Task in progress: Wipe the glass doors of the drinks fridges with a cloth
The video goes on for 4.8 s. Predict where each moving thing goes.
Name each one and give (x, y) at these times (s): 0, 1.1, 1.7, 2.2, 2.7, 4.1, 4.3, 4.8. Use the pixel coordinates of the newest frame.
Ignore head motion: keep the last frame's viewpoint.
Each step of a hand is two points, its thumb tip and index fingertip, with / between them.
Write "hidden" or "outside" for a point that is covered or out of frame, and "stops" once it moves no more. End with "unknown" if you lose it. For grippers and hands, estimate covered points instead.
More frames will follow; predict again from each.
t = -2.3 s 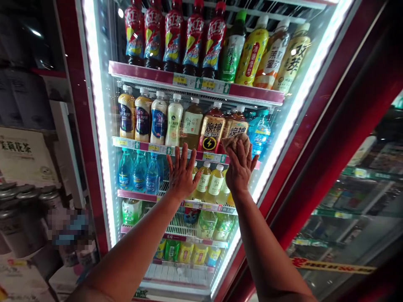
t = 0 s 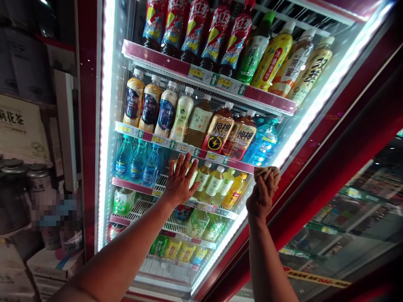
beige cleaning cloth: (267, 175) (234, 170) (219, 156) (210, 152) (197, 154) (156, 147) (150, 142) (134, 134)
left hand: (199, 181)/(197, 160) (191, 191)/(194, 170) (173, 185)/(176, 165) (158, 182)/(157, 162) (156, 187)/(157, 164) (127, 177)/(127, 158) (116, 171)/(121, 159) (114, 173)/(111, 153)
right hand: (256, 185)/(255, 176) (223, 180)/(222, 169) (206, 171)/(207, 160) (193, 170)/(198, 158) (181, 171)/(185, 156) (144, 162)/(145, 148) (138, 158)/(140, 145) (124, 152)/(124, 139)

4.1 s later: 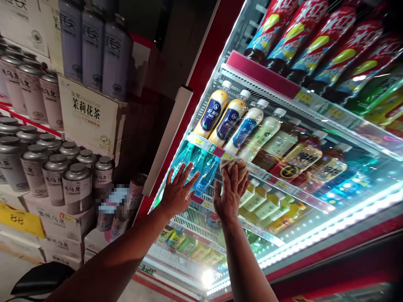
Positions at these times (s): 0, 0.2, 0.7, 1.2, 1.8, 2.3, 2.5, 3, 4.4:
beige cleaning cloth: (234, 168) (229, 162) (215, 151) (200, 145) (183, 156) (176, 169) (185, 156) (181, 171) (227, 185)
left hand: (193, 189)/(200, 173) (188, 184)/(195, 173) (184, 184)/(189, 166) (183, 189)/(176, 165) (175, 201)/(175, 176) (170, 207)/(167, 181) (170, 204)/(166, 179) (171, 203)/(166, 180) (204, 205)/(206, 186)
right hand: (217, 181)/(222, 166) (213, 176)/(217, 162) (201, 168)/(202, 154) (192, 162)/(192, 143) (173, 166)/(165, 152) (167, 177)/(158, 166) (176, 172)/(166, 158) (175, 185)/(167, 173) (221, 199)/(216, 188)

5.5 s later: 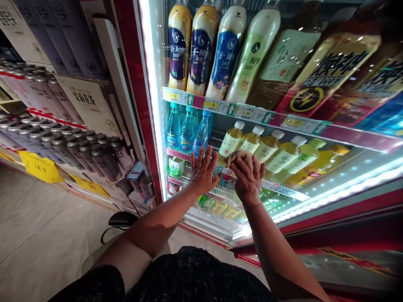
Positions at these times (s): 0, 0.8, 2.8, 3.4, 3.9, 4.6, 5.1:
beige cleaning cloth: (242, 160) (283, 155) (352, 202) (329, 203) (319, 198) (280, 194) (261, 191)
left hand: (220, 174)/(217, 153) (237, 178)/(244, 158) (245, 181)/(250, 159) (246, 187)/(253, 170) (238, 196)/(246, 179) (232, 200)/(242, 184) (223, 200)/(234, 186)
right hand: (241, 170)/(232, 161) (274, 172)/(264, 161) (338, 204)/(350, 193) (316, 206)/(331, 197) (301, 201)/(320, 195) (274, 198)/(267, 189) (257, 195)/(248, 186)

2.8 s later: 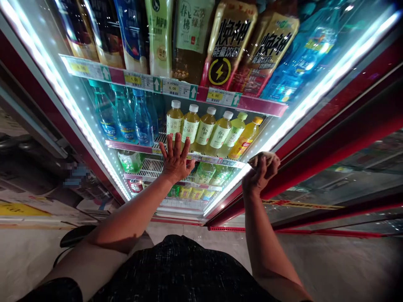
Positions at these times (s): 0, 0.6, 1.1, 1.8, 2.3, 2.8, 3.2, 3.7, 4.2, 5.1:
beige cleaning cloth: (264, 160) (253, 165) (246, 162) (222, 166) (207, 167) (195, 163) (180, 161) (170, 158) (157, 153) (140, 150)
left hand: (192, 161)/(188, 138) (194, 167)/(190, 148) (190, 177)/(191, 158) (186, 182)/(191, 165) (177, 184)/(184, 168) (163, 180)/(168, 164) (153, 178)/(157, 160) (140, 174)/(137, 156) (129, 171)/(117, 150) (120, 168)/(103, 146)
right hand: (257, 164)/(264, 154) (247, 170)/(253, 160) (236, 168)/(244, 159) (218, 171)/(212, 164) (205, 171)/(197, 165) (191, 168)/(184, 162) (178, 167)/(170, 161) (167, 163)/(158, 157) (155, 160)/(144, 152) (139, 157)/(128, 148)

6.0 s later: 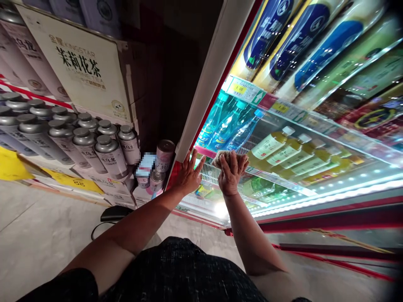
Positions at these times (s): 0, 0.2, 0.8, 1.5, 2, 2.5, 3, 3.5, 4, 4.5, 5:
beige cleaning cloth: (230, 159) (231, 152) (216, 156) (209, 142) (202, 156) (207, 162) (222, 166) (244, 170) (268, 176) (282, 183) (295, 188)
left hand: (199, 174)/(206, 155) (199, 174)/(202, 155) (195, 175)/(195, 156) (191, 180)/(190, 161) (190, 181)/(186, 161) (196, 180)/(193, 160) (208, 182)/(208, 166) (223, 185)/(227, 167) (237, 190)/(248, 174) (244, 187)/(259, 174) (241, 188)/(246, 173)
right hand: (224, 165)/(218, 156) (223, 161)/(218, 151) (210, 160)/(201, 151) (199, 152)/(189, 143) (195, 159)/(185, 152) (200, 167)/(192, 160) (216, 170)/(208, 163) (237, 175)/(230, 168) (261, 181)/(253, 174) (275, 185)/(270, 180) (288, 192)/(283, 186)

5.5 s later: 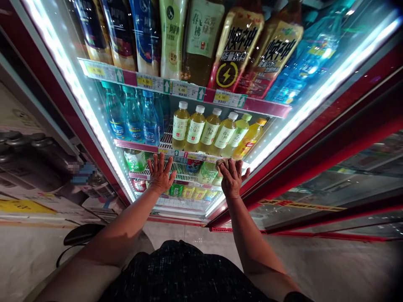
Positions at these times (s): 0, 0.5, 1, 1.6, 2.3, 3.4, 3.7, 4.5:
beige cleaning cloth: (229, 166) (244, 174) (254, 177) (248, 181) (228, 179) (205, 170) (194, 174) (174, 166)
left hand: (174, 171)/(172, 156) (181, 172)/(173, 157) (191, 169)/(188, 156) (188, 176)/(187, 163) (179, 186)/(185, 172) (167, 189)/(175, 176) (161, 188)/(170, 176) (146, 184)/(154, 172)
right hand: (225, 170)/(219, 165) (239, 177)/(237, 168) (250, 179)/(257, 169) (236, 182)/(250, 174) (217, 182)/(225, 171) (196, 178)/(196, 167) (187, 180)/(185, 170) (168, 174)/(162, 166)

